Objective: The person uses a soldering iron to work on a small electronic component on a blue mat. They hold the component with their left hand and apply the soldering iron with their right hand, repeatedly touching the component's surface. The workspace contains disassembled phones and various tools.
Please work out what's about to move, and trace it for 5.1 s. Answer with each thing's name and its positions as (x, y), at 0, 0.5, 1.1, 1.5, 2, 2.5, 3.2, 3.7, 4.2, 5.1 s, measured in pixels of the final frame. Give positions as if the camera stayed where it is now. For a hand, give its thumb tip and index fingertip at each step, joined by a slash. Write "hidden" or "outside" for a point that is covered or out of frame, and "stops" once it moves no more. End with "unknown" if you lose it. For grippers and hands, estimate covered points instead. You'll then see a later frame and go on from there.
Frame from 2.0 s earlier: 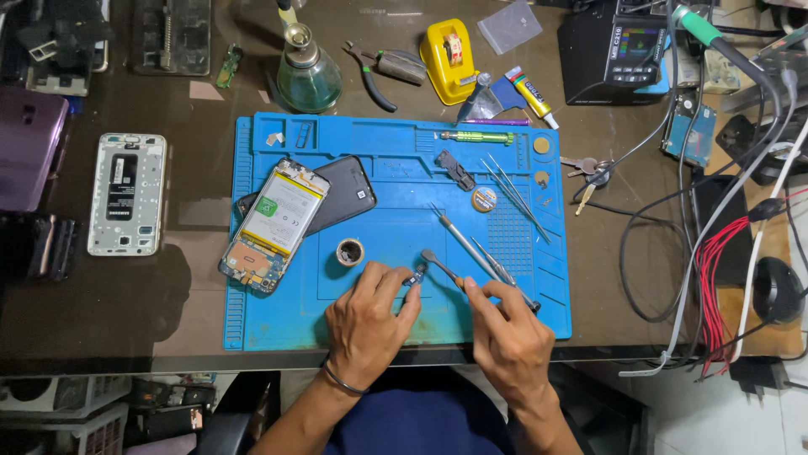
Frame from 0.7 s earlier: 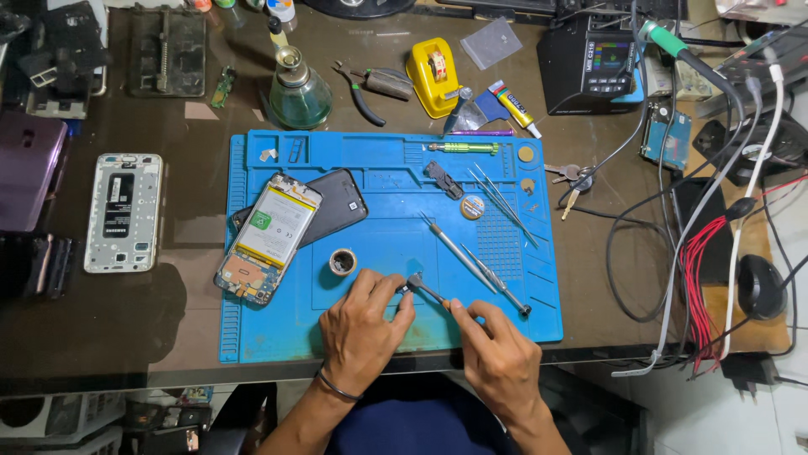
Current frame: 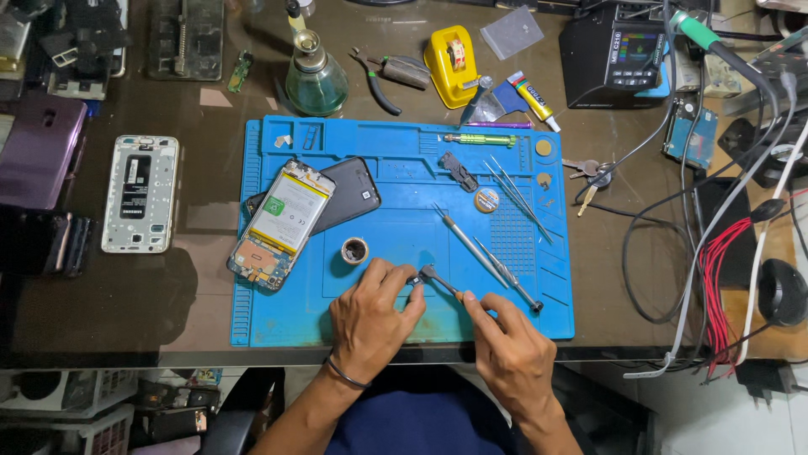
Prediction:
brown-handled cleaning toothbrush: (461, 297) (467, 296) (461, 297) (472, 291) (468, 296) (462, 303) (465, 304) (459, 301) (471, 289) (478, 292)
right hand: (477, 311)/(465, 293) (485, 309)/(470, 292) (480, 313)/(465, 292) (495, 306)/(479, 287) (486, 311)/(475, 293) (480, 318)/(469, 299) (477, 319)/(471, 299) (476, 316)/(465, 295) (487, 306)/(477, 286) (494, 310)/(486, 289)

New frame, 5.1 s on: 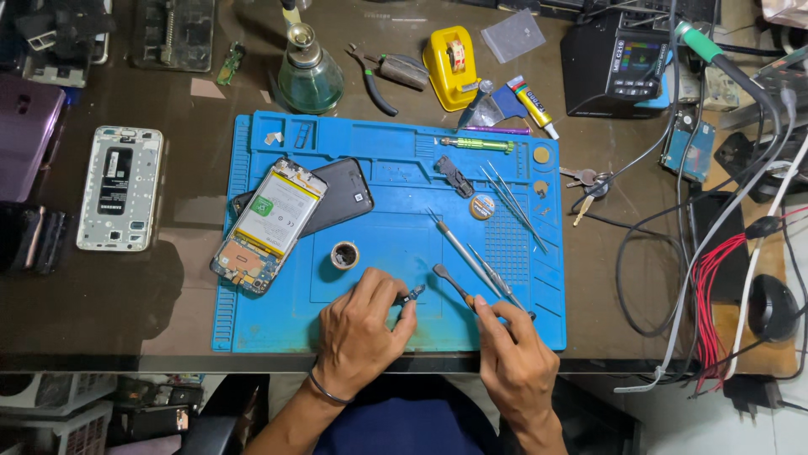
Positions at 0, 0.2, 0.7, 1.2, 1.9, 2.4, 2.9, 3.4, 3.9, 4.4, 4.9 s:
brown-handled cleaning toothbrush: (471, 301) (474, 306) (475, 309) (463, 314) (462, 311) (465, 310) (451, 323) (455, 322) (470, 290) (469, 291) (477, 286)
left hand: (407, 301)/(401, 294) (405, 299)/(405, 300) (410, 314)/(396, 315) (399, 304)/(392, 295) (396, 304)/(392, 294) (397, 302)/(394, 293) (396, 304)/(398, 294) (398, 303)/(398, 293) (398, 303)/(399, 295) (395, 307)/(399, 302) (416, 317)/(404, 316)
right hand: (487, 320)/(480, 298) (489, 321)/(483, 303) (488, 324)/(484, 307) (478, 327)/(473, 309) (479, 324)/(470, 307) (491, 325)/(473, 307) (475, 337)/(456, 317) (478, 335)/(461, 317) (497, 314)/(476, 294) (492, 314)/(478, 293) (426, 340)/(439, 329)

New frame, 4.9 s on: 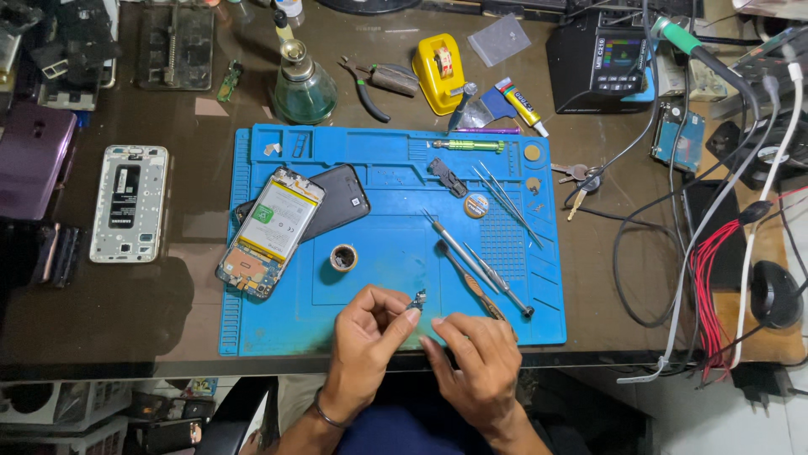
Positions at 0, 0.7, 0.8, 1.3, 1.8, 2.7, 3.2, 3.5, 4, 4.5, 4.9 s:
small blue circuit board: (415, 302) (432, 310) (433, 306) (410, 311) (399, 307) (403, 299) stops
soldering iron with green grip: (689, 43) (689, 43) (689, 43) (689, 43) (689, 43) (689, 43) (709, 41) (774, 90) (765, 129) (681, 99) (683, 103)
left hand: (414, 315)/(403, 314) (407, 326)/(408, 322) (394, 311)/(394, 307) (409, 330)/(411, 316) (389, 310)/(396, 301) (399, 309)/(403, 292) stops
right hand: (424, 336)/(435, 324) (437, 323)/(439, 315) (442, 315)/(442, 310) (412, 324)/(415, 318) (422, 338)/(417, 323) (682, 94)/(696, 76) (731, 37)/(705, 41) (803, 98)/(777, 97) (795, 142)/(772, 129) (684, 94)/(680, 90) (694, 102)/(681, 98)

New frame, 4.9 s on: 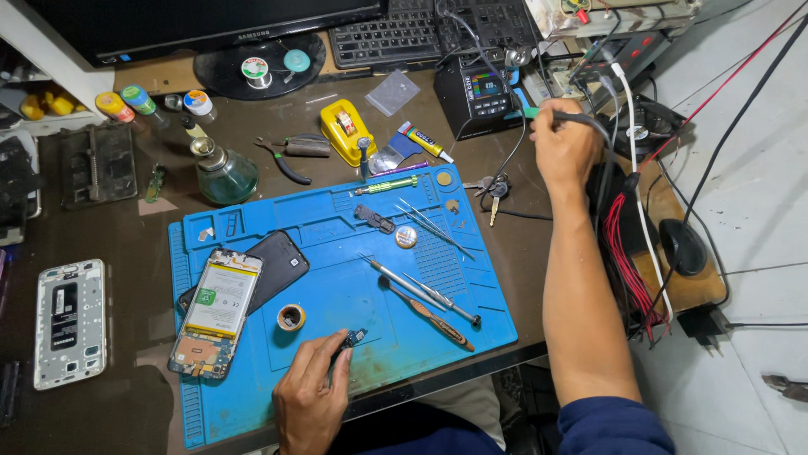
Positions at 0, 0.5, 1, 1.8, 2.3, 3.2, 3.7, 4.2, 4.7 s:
soldering iron with green grip: (540, 114) (497, 306) (407, 367) (396, 375) (389, 373) (386, 371) stops
left hand: (348, 352)/(347, 333) (341, 340)/(345, 316) (328, 350)/(346, 318) (340, 341)/(337, 319) (336, 340)/(342, 321) stops
right hand: (549, 111)/(540, 110) (530, 322)/(521, 297) (414, 377)/(417, 357) (403, 388)/(405, 364) (398, 385)/(401, 367) (397, 386)/(397, 366) stops

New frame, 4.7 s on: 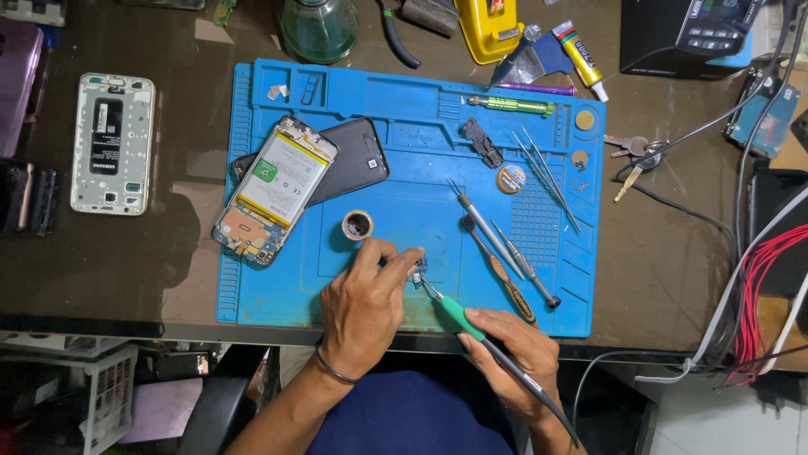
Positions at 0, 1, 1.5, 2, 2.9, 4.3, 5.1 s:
small blue circuit board: (419, 269) (419, 269) (419, 269) (419, 270) (418, 270) (423, 279) (429, 288)
soldering iron with green grip: (471, 329) (472, 329) (474, 330) (474, 329) (476, 328) (501, 339) (492, 342)
left hand: (404, 263)/(422, 252) (405, 263)/(421, 252) (405, 263)/(421, 252) (407, 263)/(419, 252) (405, 263)/(419, 252) (411, 289)/(416, 267) (411, 281)/(413, 280)
right hand: (462, 337)/(468, 315) (464, 339)/(470, 317) (465, 338)/(470, 316) (463, 337)/(471, 315) (465, 337)/(472, 313) (488, 346)/(499, 329) (476, 348)/(489, 332)

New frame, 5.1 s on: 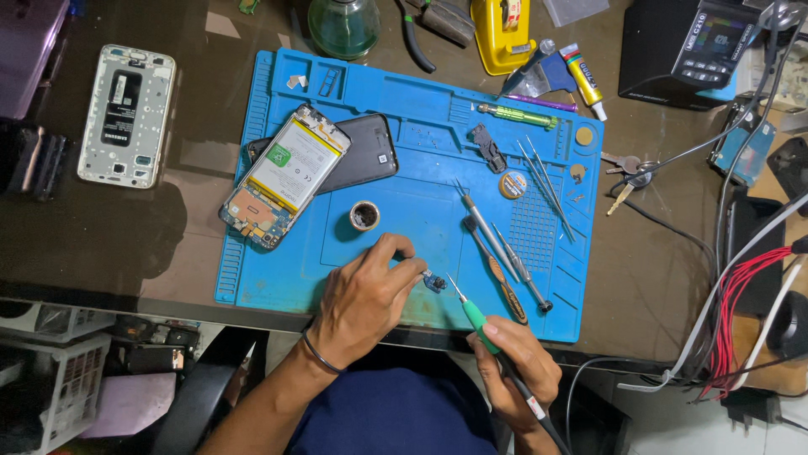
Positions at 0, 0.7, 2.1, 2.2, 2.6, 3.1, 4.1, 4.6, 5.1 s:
small blue circuit board: (432, 281) (434, 264) (429, 277) stops
soldering iron with green grip: (489, 337) (489, 332) (476, 335) stops
left hand: (415, 273)/(418, 271) (420, 271)/(418, 265) (409, 289)/(413, 278) stops
right hand: (473, 343)/(487, 327) (473, 338)/(488, 319) (458, 335)/(465, 312) (457, 331)/(466, 312) (454, 330)/(462, 310) stops

